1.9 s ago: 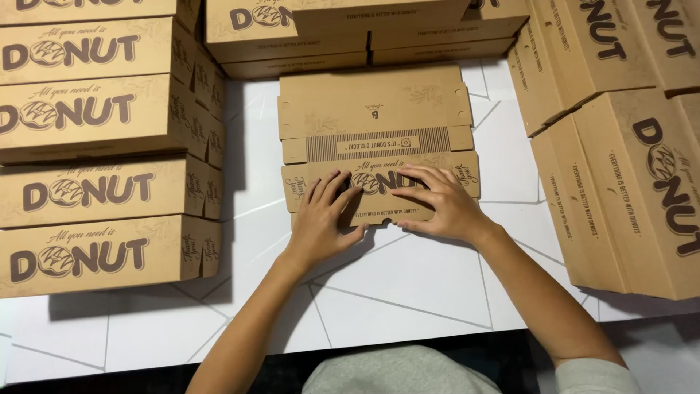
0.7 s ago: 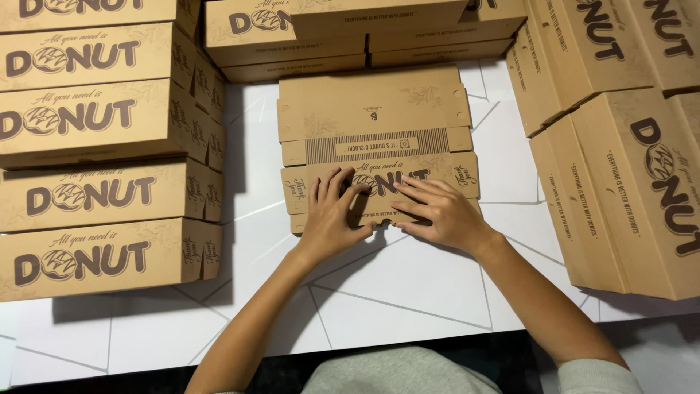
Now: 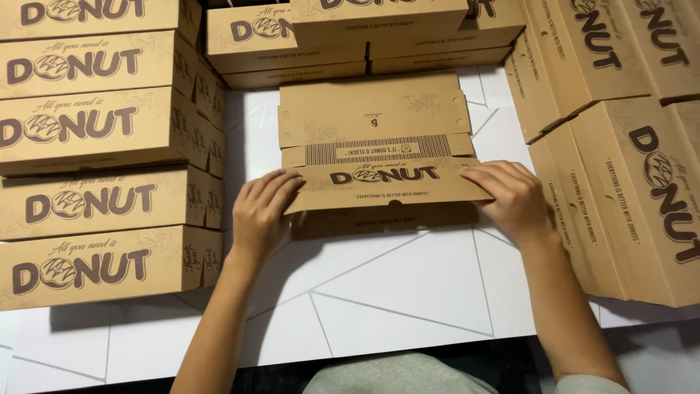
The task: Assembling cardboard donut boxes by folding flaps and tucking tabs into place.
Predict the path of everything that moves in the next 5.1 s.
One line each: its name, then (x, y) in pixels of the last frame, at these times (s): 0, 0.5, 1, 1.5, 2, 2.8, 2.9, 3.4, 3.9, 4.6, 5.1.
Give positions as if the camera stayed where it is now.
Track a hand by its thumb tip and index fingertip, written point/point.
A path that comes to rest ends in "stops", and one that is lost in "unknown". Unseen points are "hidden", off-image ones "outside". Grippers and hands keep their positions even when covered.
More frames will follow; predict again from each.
brown cardboard donut box blank: (377, 150) (391, 102) (396, 158) (379, 159) (377, 158) (376, 159) (375, 156) (372, 144) stops
left hand: (301, 188)/(306, 179) (251, 120)/(259, 113) (263, 94)/(273, 104) (268, 105)/(274, 103) (280, 197)/(268, 182) (312, 235)/(299, 236) (304, 229)/(290, 235) (297, 184)/(286, 185) (323, 219)/(299, 204) (306, 202)/(310, 199) (303, 204)/(308, 201)
right hand: (459, 188)/(462, 175) (544, 122)/(554, 111) (521, 76)/(516, 57) (462, 90)/(462, 82) (468, 175)/(472, 160) (449, 225)/(459, 223) (450, 222)/(463, 224) (457, 179)/(468, 179) (463, 173)/(467, 172) (459, 177)/(460, 179) (462, 179)/(459, 177)

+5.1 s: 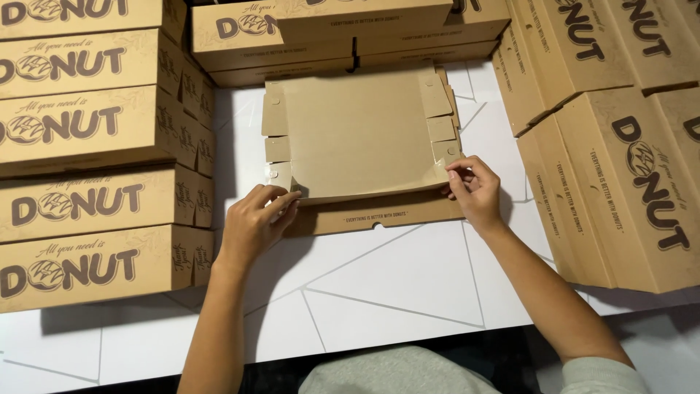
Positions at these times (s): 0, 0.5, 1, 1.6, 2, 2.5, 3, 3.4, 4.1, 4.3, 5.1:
left hand: (292, 201)/(297, 198) (374, 206)/(386, 188) (435, 185)/(446, 169) (433, 186)/(444, 167) (433, 186)/(443, 166) (432, 186)/(437, 163) (434, 186)/(438, 165) (432, 186)/(438, 169) (434, 184)/(440, 176) (434, 185)/(442, 173) (259, 191)/(257, 202)
right hand: (451, 172)/(448, 170) (450, 169)/(448, 170) (469, 160)/(468, 167) (467, 161)/(463, 157) (481, 154)/(462, 152) (459, 168)/(452, 170) (461, 167)/(454, 172) (459, 168)/(455, 173) (453, 171)/(452, 168) (451, 170)/(449, 179) (365, 202)/(364, 194)

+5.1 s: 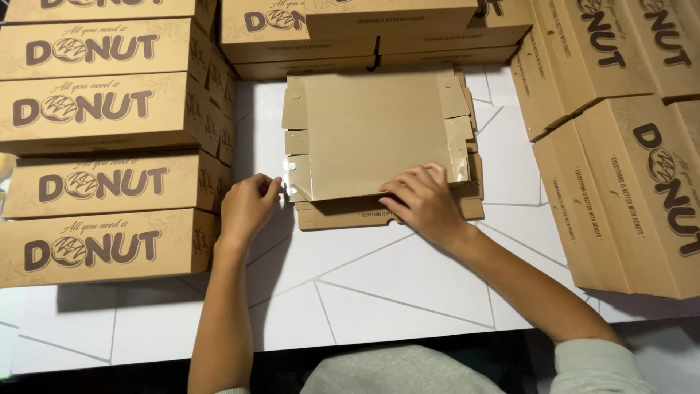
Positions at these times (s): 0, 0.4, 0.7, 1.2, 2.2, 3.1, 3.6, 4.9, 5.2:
left hand: (278, 181)/(275, 193) (303, 177)/(304, 187) (300, 177)/(304, 188) (302, 179)/(308, 189) (309, 182)/(302, 173) (284, 132)/(288, 142) (301, 121)/(320, 138) (314, 112)/(301, 111) (326, 120)/(304, 132)
right hand: (383, 197)/(382, 189) (327, 200)/(321, 187) (325, 200)/(317, 178) (325, 199)/(315, 178) (463, 154)/(483, 132) (481, 116)/(472, 130) (450, 118)/(444, 129) (442, 104)/(447, 108) (460, 94)/(452, 105)

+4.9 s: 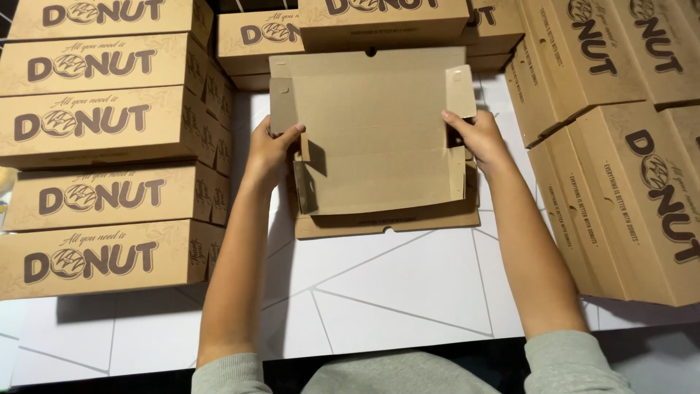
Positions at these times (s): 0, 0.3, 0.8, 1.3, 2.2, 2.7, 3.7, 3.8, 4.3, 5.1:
brown cardboard donut box blank: (374, 137) (380, 132) (378, 131) (379, 136) (377, 134) (378, 133) (372, 132) (372, 132) (362, 129) (354, 118)
left hand: (309, 122)/(297, 121) (321, 130)/(300, 142) (301, 122)/(299, 121) (317, 127)/(320, 131) (308, 133)/(309, 147) (309, 131)/(312, 148) (305, 138)/(302, 135) (302, 132)/(295, 132) (283, 129)/(284, 129) (366, 148)/(369, 126)
right hand: (436, 112)/(442, 116) (454, 102)/(447, 112) (449, 115)/(442, 116) (431, 110)/(434, 114) (451, 113)/(451, 126) (445, 111)/(452, 127) (445, 131)/(446, 128) (441, 129)/(437, 125) (424, 124)/(436, 129) (424, 124)/(432, 122)

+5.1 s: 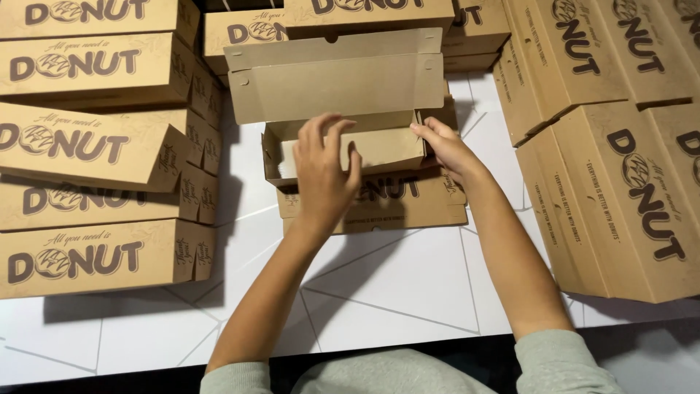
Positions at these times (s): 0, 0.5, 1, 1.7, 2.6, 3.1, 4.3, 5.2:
brown cardboard donut box blank: (341, 118) (341, 118) (339, 118) (327, 127) (329, 132) (330, 132) (342, 127) (363, 130)
closed brown donut box: (85, 147) (79, 144) (86, 129) stops
left hand: (351, 148)/(354, 126) (185, 166)/(154, 132) (199, 142)/(173, 108) (403, 141)/(399, 139) (398, 148)/(396, 149) (404, 147)/(400, 146) (268, 126)/(274, 131) (288, 153)/(284, 147)
right hand: (411, 124)/(420, 122) (411, 125)/(428, 120) (411, 126)/(427, 120) (400, 156)/(407, 154) (407, 144)/(408, 144) (410, 136)/(409, 143) (413, 134)/(422, 129) (315, 157)/(297, 137)

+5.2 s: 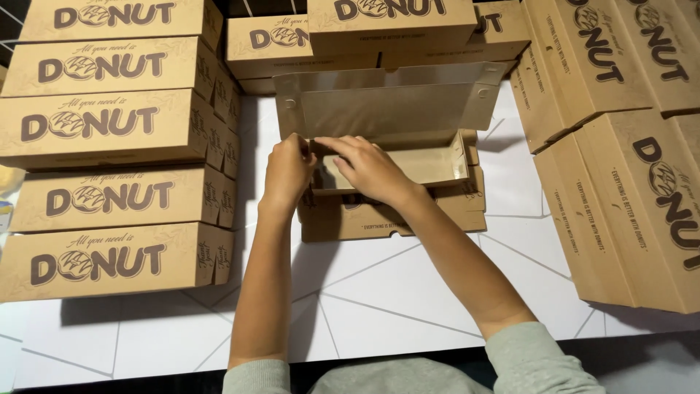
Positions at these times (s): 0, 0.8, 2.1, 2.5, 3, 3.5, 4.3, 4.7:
brown cardboard donut box blank: (385, 134) (392, 138) (386, 134) (378, 130) (353, 134) (349, 136) (351, 136) (349, 130)
left hand: (308, 156)/(304, 150) (309, 156)/(307, 158) (314, 157)/(306, 154) (310, 146)/(289, 160) (399, 132)/(392, 130) (433, 106)/(427, 105) (437, 121)/(434, 119) (435, 123)/(434, 111)
right hand: (338, 160)/(320, 140) (336, 164)/(315, 143) (359, 161)/(345, 148) (472, 97)/(497, 58) (461, 107)/(451, 97) (444, 111)/(449, 93) (446, 113)/(448, 106) (444, 117)/(444, 112)

